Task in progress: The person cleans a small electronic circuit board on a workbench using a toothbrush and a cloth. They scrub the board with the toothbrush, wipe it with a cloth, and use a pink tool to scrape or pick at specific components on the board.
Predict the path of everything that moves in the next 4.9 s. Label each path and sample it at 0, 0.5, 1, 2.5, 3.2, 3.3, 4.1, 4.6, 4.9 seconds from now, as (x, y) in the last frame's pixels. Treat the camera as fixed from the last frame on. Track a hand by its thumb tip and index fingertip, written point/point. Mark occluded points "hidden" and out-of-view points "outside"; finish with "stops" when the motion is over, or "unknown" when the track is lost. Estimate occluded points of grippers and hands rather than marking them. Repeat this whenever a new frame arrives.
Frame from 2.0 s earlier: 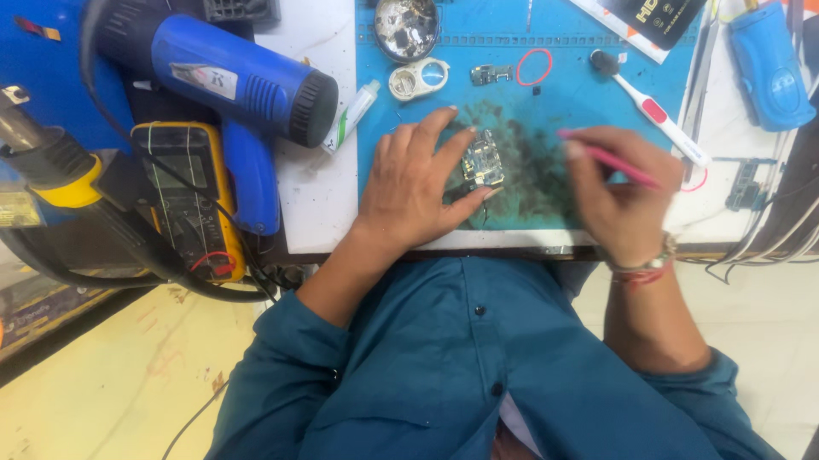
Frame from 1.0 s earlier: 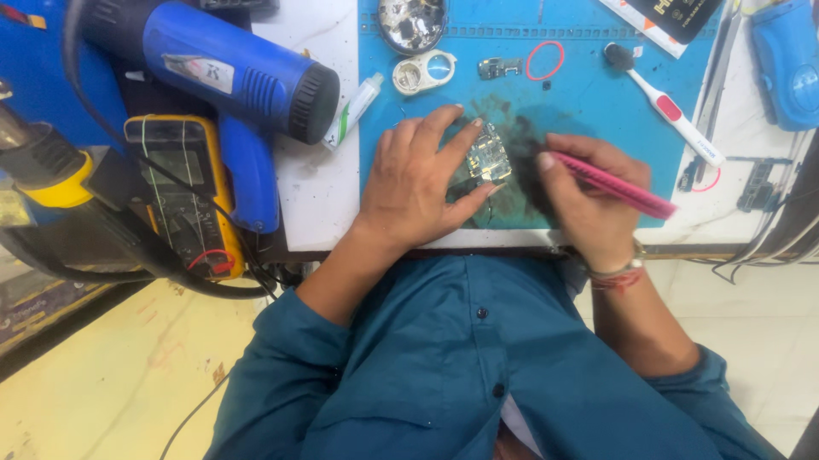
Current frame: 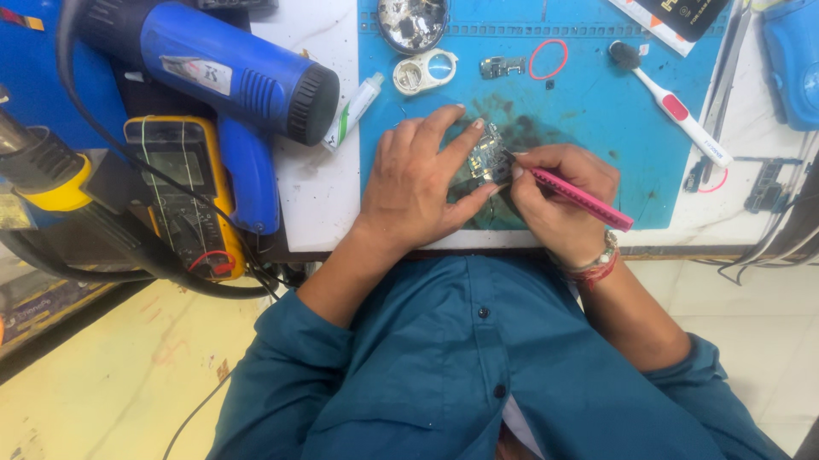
small circuit board: (489, 156) (488, 155) (490, 155) (497, 134) (491, 146) (490, 146) (490, 146) (493, 155) (494, 154)
pink-handled scraping tool: (567, 190) (564, 191) (565, 192) (580, 176) (554, 184) (550, 186) (550, 187) (576, 179) (569, 182)
right hand: (520, 165)/(523, 157) (519, 167)/(521, 160) (520, 166)/(525, 157) (533, 147)/(543, 136) (509, 157)/(516, 149) (507, 158)/(513, 151) (507, 160)/(512, 153) (530, 145)/(536, 139) (519, 155)/(526, 148)

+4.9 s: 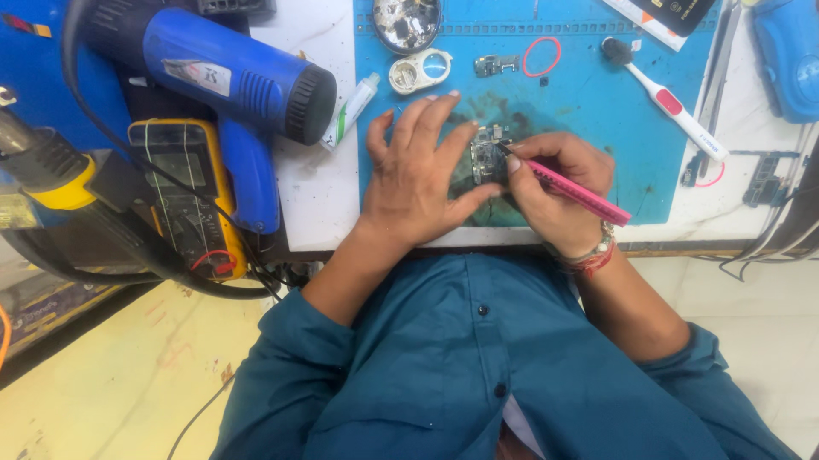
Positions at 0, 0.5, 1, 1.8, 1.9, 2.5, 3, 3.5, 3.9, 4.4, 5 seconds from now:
pink-handled scraping tool: (564, 183) (551, 195) (547, 198) (573, 190) (568, 188) (556, 193) (558, 194) (553, 196) stops
left hand: (490, 193)/(475, 124) (490, 192)/(472, 131) (489, 190)/(472, 132) (485, 182)/(474, 132) (485, 176)/(466, 130) (480, 182)/(472, 130) stops
right hand: (515, 157)/(522, 150) (505, 171)/(511, 163) (503, 174)/(510, 167) (525, 158)/(533, 151) (521, 159)/(530, 153) (512, 167)/(518, 162) (512, 168)/(520, 165) (509, 172)/(515, 166) stops

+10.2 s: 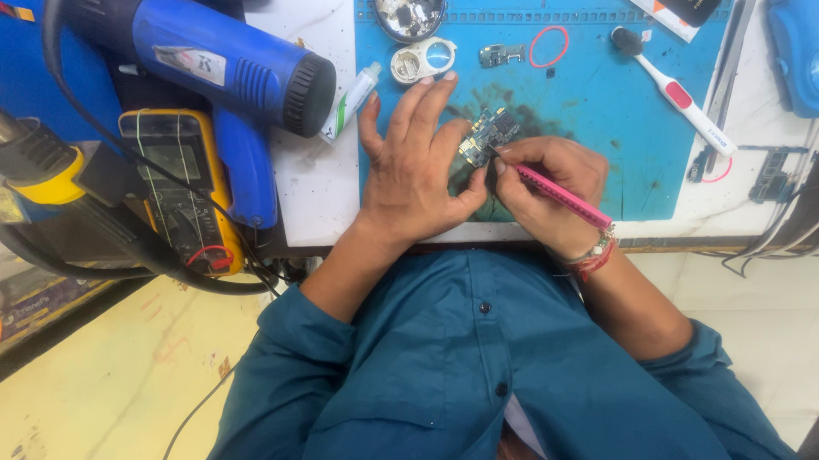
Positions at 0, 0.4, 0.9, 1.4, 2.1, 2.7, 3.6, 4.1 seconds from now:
pink-handled scraping tool: (550, 187) (551, 188) (553, 187) (552, 186) (552, 187) (553, 187) (550, 187) (570, 177)
right hand: (503, 159)/(509, 153) (504, 160)/(511, 155) (506, 160)/(512, 154) (505, 160)/(512, 155) (505, 160)/(512, 154) (505, 160)/(511, 154) (503, 159)/(510, 154) (518, 151)/(532, 142)

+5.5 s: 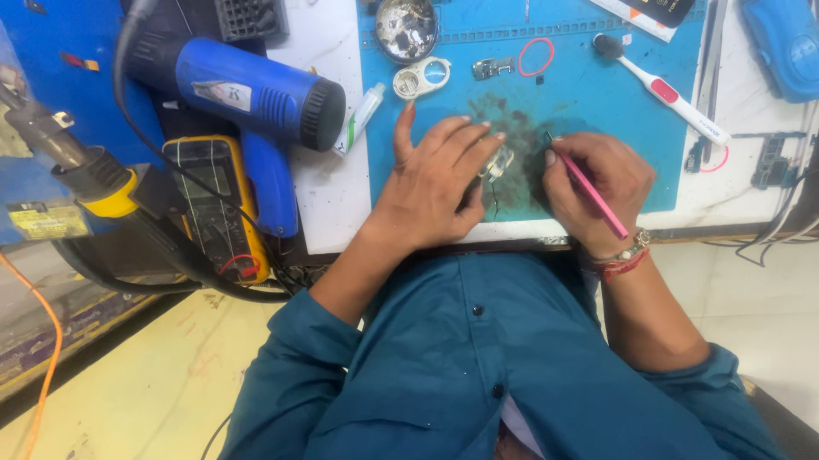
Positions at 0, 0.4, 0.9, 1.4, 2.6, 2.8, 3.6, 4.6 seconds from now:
small circuit board: (493, 158) (483, 144) (474, 144) stops
pink-handled scraping tool: (586, 187) (570, 179) (545, 174) stops
left hand: (479, 189)/(497, 135) (481, 175)/(475, 146) (475, 175)/(463, 152) stops
right hand: (554, 152)/(559, 146) (522, 156)/(529, 145) (501, 151)/(507, 145) (498, 149)/(504, 143) stops

